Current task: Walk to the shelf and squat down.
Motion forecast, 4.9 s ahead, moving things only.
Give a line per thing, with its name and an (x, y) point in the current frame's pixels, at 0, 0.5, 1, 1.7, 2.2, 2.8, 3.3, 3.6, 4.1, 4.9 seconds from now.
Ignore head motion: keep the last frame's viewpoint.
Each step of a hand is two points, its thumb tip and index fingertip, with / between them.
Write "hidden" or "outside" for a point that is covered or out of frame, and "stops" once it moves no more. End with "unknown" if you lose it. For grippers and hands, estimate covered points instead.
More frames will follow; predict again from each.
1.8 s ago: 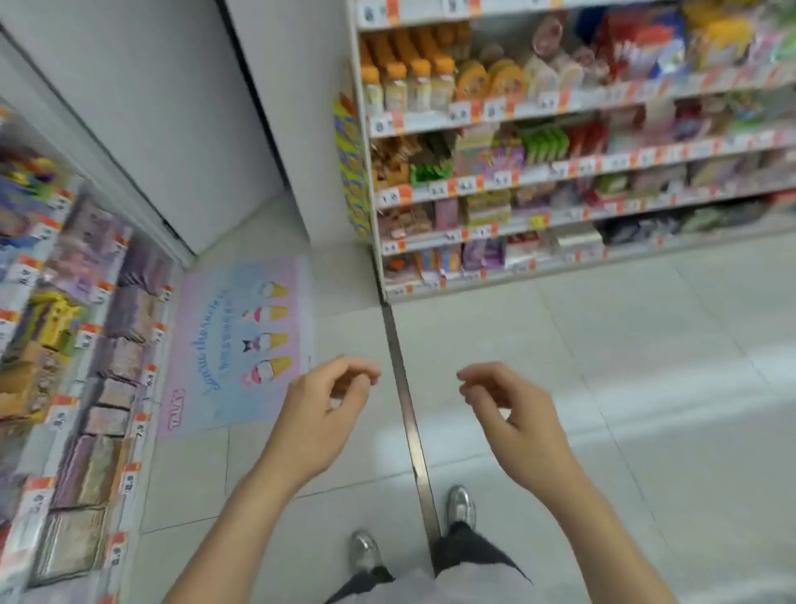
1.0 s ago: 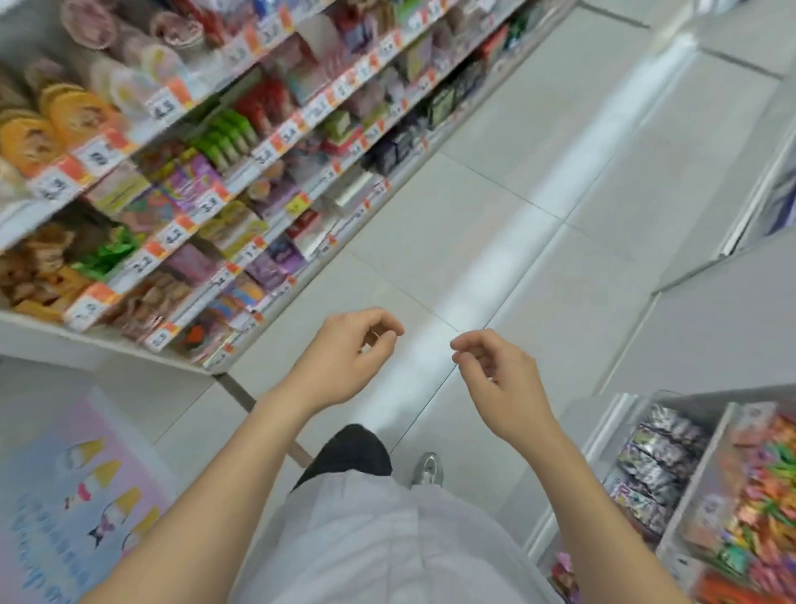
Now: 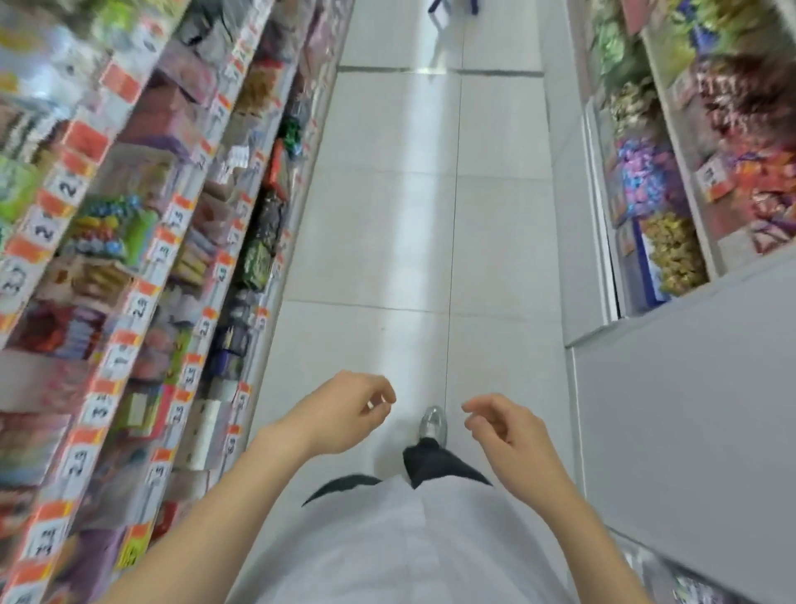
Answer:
left hand: (387, 403)/(394, 403) (377, 132)/(386, 136) outside outside outside outside outside outside outside outside
right hand: (475, 420)/(462, 414) (431, 120)/(419, 116) (476, 6)/outside outside outside outside outside outside outside outside

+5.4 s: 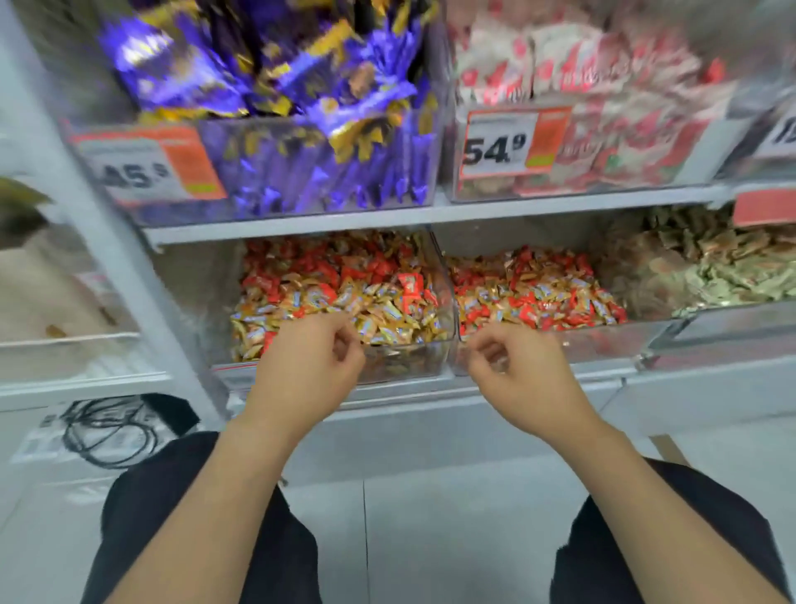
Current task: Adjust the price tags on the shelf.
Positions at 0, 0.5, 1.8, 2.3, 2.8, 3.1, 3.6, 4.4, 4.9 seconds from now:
clear tray heaped with gold and red candies: (338, 303) (331, 307) (328, 314) (329, 327) stops
clear tray partly filled with gold and red candies: (537, 299) (537, 299) (537, 299) (531, 300) (537, 306) (544, 315) (549, 325) stops
red wrapped candy: hidden hidden hidden hidden hidden hidden hidden (512, 333) (459, 337)
left hand: (355, 347)/(354, 355) (302, 366)/(310, 351) (410, 327)/(409, 325) (481, 346)/(477, 311) (465, 358)/(458, 332) (475, 381)/(479, 328) (516, 385)/(501, 382) (481, 369)/(481, 357) (417, 381)/(418, 364)
right hand: (478, 363)/(467, 363) (398, 347)/(401, 343) (431, 350)/(435, 357) (557, 349)/(557, 345) (571, 344)/(565, 352) (569, 360)/(568, 364) (606, 374)/(583, 380) (515, 342)/(511, 328) (454, 355)/(452, 329)

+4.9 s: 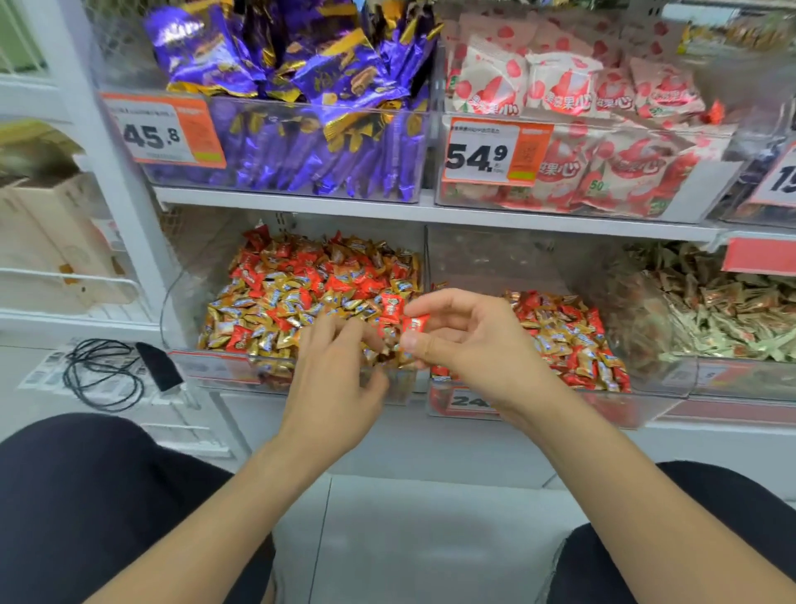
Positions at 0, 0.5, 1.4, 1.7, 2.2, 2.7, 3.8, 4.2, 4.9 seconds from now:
red wrapped candy: (414, 326) (304, 384) (248, 387) (244, 385) (317, 331) hidden hidden hidden hidden
gold wrapped candy: hidden hidden hidden hidden hidden hidden (512, 341) (532, 415) (520, 410)
left hand: (375, 368)/(377, 350) (222, 377)/(191, 365) (183, 385)/(172, 383) (189, 393)/(171, 386) (268, 370)/(270, 361) (441, 388)/(442, 386) (462, 419)/(449, 402) (453, 413)/(457, 414) (452, 422)/(448, 409)
right hand: (405, 342)/(409, 318) (295, 409)/(307, 373) (232, 393)/(254, 385) (234, 391)/(246, 384) (320, 339)/(322, 313) (528, 323)/(506, 331) (519, 350)/(506, 336) (540, 431)/(540, 408) (529, 411)/(532, 399)

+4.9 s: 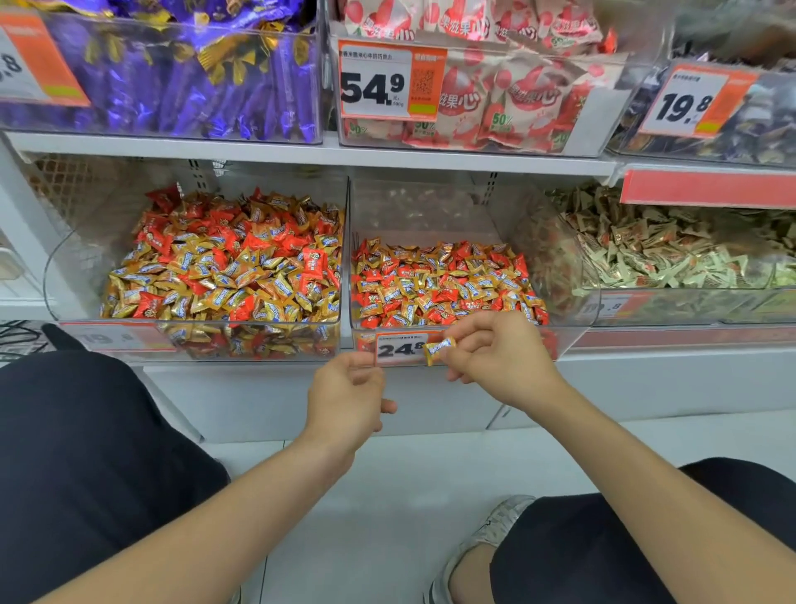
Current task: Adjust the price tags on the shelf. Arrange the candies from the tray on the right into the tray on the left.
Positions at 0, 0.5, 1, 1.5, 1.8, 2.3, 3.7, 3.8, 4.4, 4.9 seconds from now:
handful of red wrapped candies: hidden hidden (448, 300) (475, 311) (494, 319) (493, 305) (453, 265) (447, 260) (318, 225) (303, 237)
left hand: (376, 369)/(373, 358) (401, 310)/(414, 303) (397, 316)/(419, 309) (421, 287)/(438, 298) (474, 316)/(446, 327) (441, 326)/(447, 330) (446, 271)/(439, 269) (444, 264)/(437, 261) (259, 261)/(277, 233) (293, 242)/(308, 235)
right hand: (447, 350)/(449, 339) (488, 306)/(479, 309) (437, 311)/(431, 298) (478, 295)/(489, 314) (500, 312)/(485, 327) (482, 326)/(478, 325) (452, 265)/(446, 282) (445, 253)/(439, 271) (313, 226)/(311, 224) (343, 225)/(320, 216)

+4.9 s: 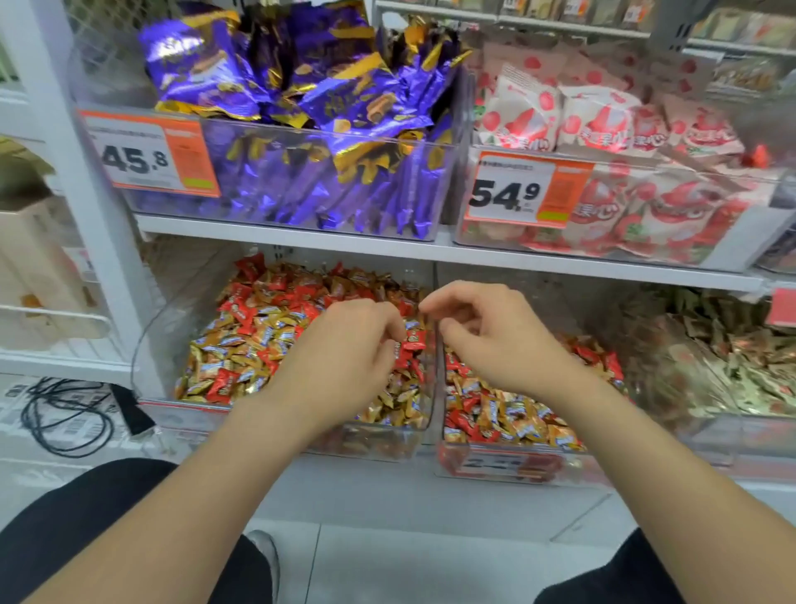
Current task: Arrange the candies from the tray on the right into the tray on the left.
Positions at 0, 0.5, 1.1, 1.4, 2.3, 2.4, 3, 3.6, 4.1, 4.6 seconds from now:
handful of red wrapped candies: hidden hidden hidden (571, 393) (573, 388) (571, 391) (482, 335) (378, 331) stops
left hand: (392, 340)/(407, 333) (513, 412)/(501, 418) (514, 429)/(517, 391) (505, 419)/(517, 401) (515, 436)/(521, 436) (515, 435)/(520, 433) (490, 336)/(484, 330) (358, 323)/(361, 299) (483, 411)/(491, 409) (478, 412)/(487, 413)
right hand: (444, 324)/(420, 312) (644, 427)/(648, 425) (575, 405)/(569, 364) (597, 404)/(574, 403) (580, 405)/(573, 392) (586, 402)/(570, 395) (488, 334)/(473, 345) (407, 308)/(380, 305) (593, 377)/(566, 362) (562, 394)/(525, 370)

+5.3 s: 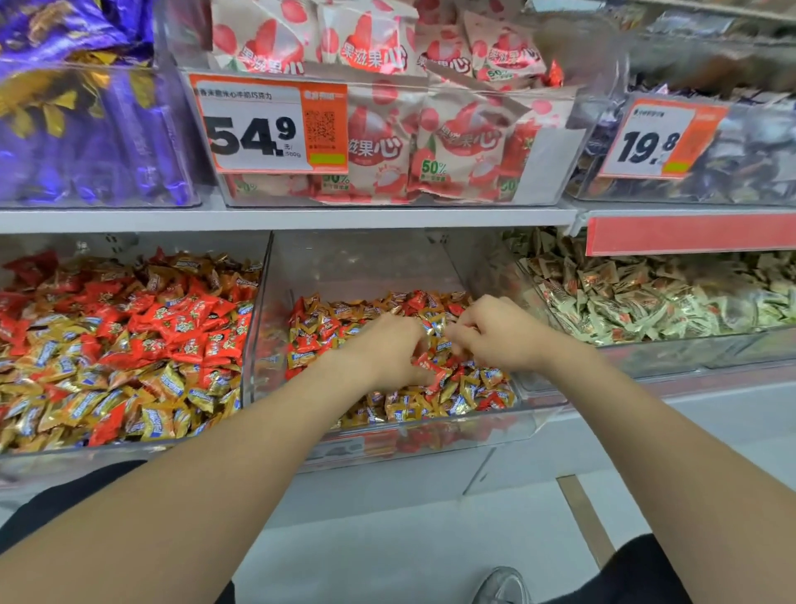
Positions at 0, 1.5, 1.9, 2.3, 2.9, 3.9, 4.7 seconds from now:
handful of red wrapped candies: hidden (389, 345) (406, 353) (336, 319) (178, 303) (182, 319) (182, 319)
left hand: (436, 378)/(417, 356) (376, 361)/(372, 350) (370, 345)/(376, 364) (305, 297)/(318, 308) (153, 310)/(161, 278) (353, 413)/(356, 348) (338, 395)/(357, 387)
right hand: (453, 328)/(473, 356) (406, 444)/(446, 410) (438, 369)/(459, 381) (341, 313)/(341, 326) (170, 313)/(153, 278) (468, 407)/(469, 373) (424, 425)/(426, 405)

